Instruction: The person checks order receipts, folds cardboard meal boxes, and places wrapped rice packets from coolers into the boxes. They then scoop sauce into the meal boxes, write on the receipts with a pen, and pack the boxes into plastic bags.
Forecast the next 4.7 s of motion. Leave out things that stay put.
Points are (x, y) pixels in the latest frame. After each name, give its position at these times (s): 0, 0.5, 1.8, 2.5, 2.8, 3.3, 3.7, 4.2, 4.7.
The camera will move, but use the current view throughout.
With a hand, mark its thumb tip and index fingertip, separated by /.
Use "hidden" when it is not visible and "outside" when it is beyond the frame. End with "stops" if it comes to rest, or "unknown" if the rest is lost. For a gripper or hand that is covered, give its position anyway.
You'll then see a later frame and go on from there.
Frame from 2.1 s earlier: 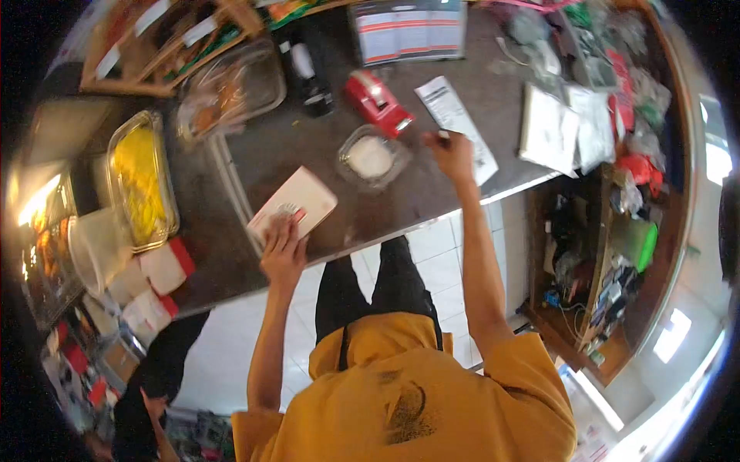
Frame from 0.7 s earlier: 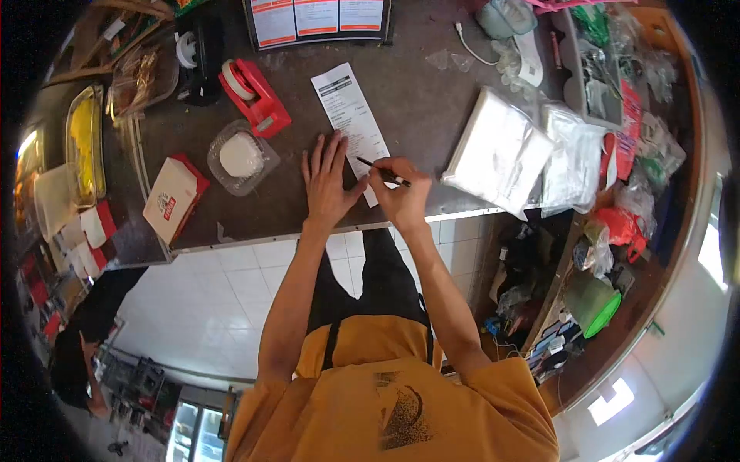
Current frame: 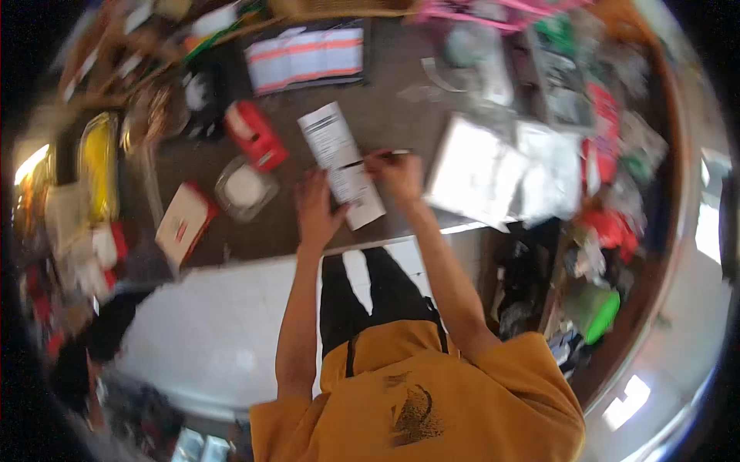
black pen: (372, 159) (348, 138) stops
clear plastic carrier bag: (476, 171) (476, 171) (642, 213) (587, 180) (552, 187) (505, 163) (481, 176) (454, 155) (539, 230)
left hand: (348, 202)/(327, 171) (418, 234)/(420, 216) (513, 182)/(500, 157) (576, 161)/(589, 174) (521, 174)/(520, 171) (473, 181)/(472, 182) (449, 190)/(447, 184) (431, 178)/(429, 168) (553, 217)/(553, 216)
right hand: (372, 164)/(372, 165) (475, 208)/(474, 200) (666, 218)/(662, 217) (626, 188)/(621, 188) (596, 185)/(593, 187) (546, 152)/(548, 142) (553, 162)/(552, 162) (612, 167)/(613, 163) (562, 188)/(553, 161)

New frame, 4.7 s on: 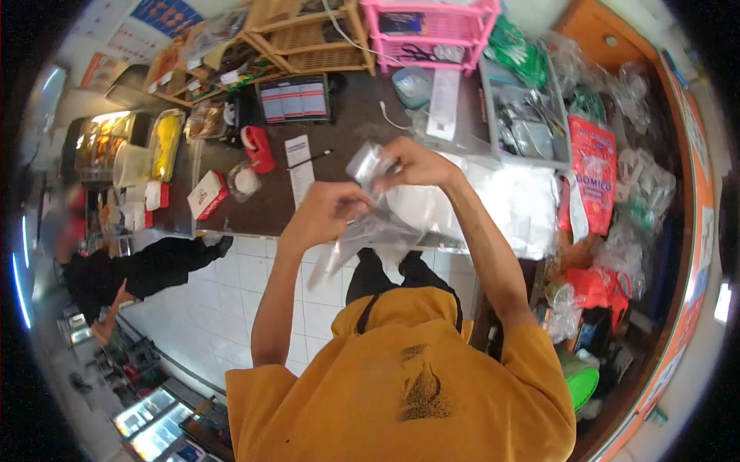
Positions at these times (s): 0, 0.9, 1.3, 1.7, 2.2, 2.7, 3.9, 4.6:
clear plastic carrier bag: (368, 219) (364, 249) (349, 236) (354, 244) (351, 241) (347, 242) (370, 224) (353, 199)
left hand: (357, 200)/(360, 200) (351, 225)/(355, 228) (353, 234)/(354, 231) (359, 244)/(362, 244) (350, 228)/(353, 233) (358, 214)/(363, 223) (360, 228)/(362, 228) (352, 211)/(356, 216)
right hand: (381, 180)/(370, 157) (375, 203)/(380, 195) (358, 224)/(368, 213) (362, 221)/(358, 209) (357, 209)/(355, 207) (360, 227)/(365, 219) (354, 196)/(374, 188) (364, 220)/(364, 209)

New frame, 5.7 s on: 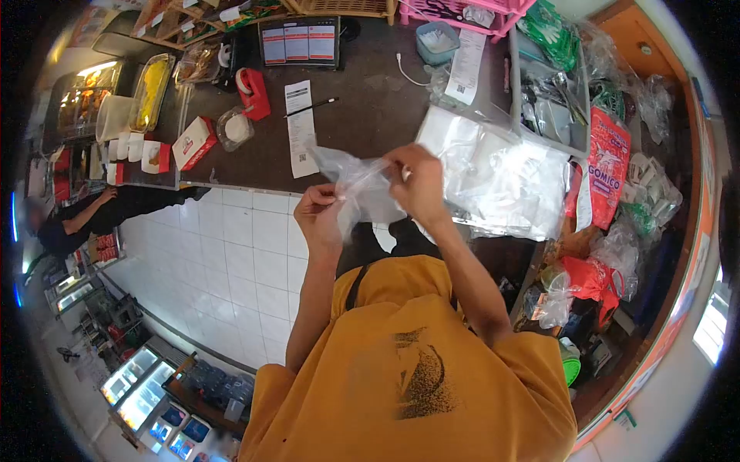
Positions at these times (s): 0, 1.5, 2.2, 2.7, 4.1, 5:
red and white cardboard meal box: (194, 143) (194, 143) (194, 143) (194, 143) (276, 163) (372, 173)
clear plastic carrier bag: (361, 187) (372, 158) (364, 141) (375, 158) (151, 183) (391, 159)
left hand: (345, 197)/(332, 202) (351, 151)/(359, 132) (305, 141)/(307, 158) (337, 145)/(329, 131) (197, 193)/(197, 174) (352, 189)/(353, 179)
right hand: (391, 171)/(389, 161) (406, 149)/(395, 126) (408, 118)/(411, 114) (399, 146)/(390, 114) (283, 199)/(285, 136) (376, 186)/(377, 147)

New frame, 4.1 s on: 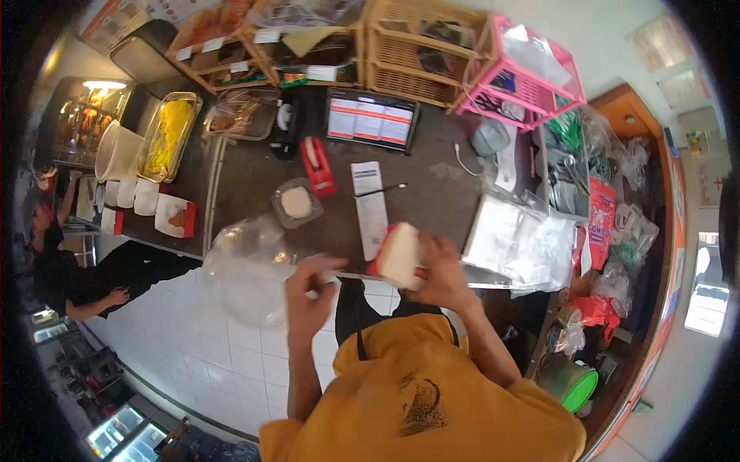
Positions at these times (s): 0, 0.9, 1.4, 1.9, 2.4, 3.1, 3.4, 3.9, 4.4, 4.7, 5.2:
red and white cardboard meal box: (400, 255) (461, 259) (425, 244) (431, 234) stops
clear plastic carrier bag: (252, 271) (481, 248) (443, 249) (421, 240) (420, 241) (447, 235) (461, 237) (438, 224) (433, 232) (435, 242) (441, 233)
plastic-wrapped white rice packet: (296, 202) (296, 202) (296, 202) (293, 204) (329, 225) (467, 231) (467, 231) hidden hidden hidden hidden
left hand: (332, 289)/(336, 269) (453, 275)/(455, 266) (429, 245)/(431, 234) (402, 278)/(408, 273) (384, 272)/(390, 272) (418, 235)/(417, 227) (430, 268)/(423, 254) (448, 265)/(446, 246) (432, 234)/(433, 222) (433, 243)/(432, 227) (392, 237)/(385, 226)
right hand: (416, 291)/(424, 233) (469, 270)/(466, 237) (436, 256)/(433, 244) (293, 207)/(287, 186) (333, 229)/(321, 194) (469, 233)/(475, 219) (505, 224)/(513, 204) (451, 260)/(445, 235) (474, 251)/(491, 204) (456, 252)/(455, 236) (571, 194)/(574, 193)

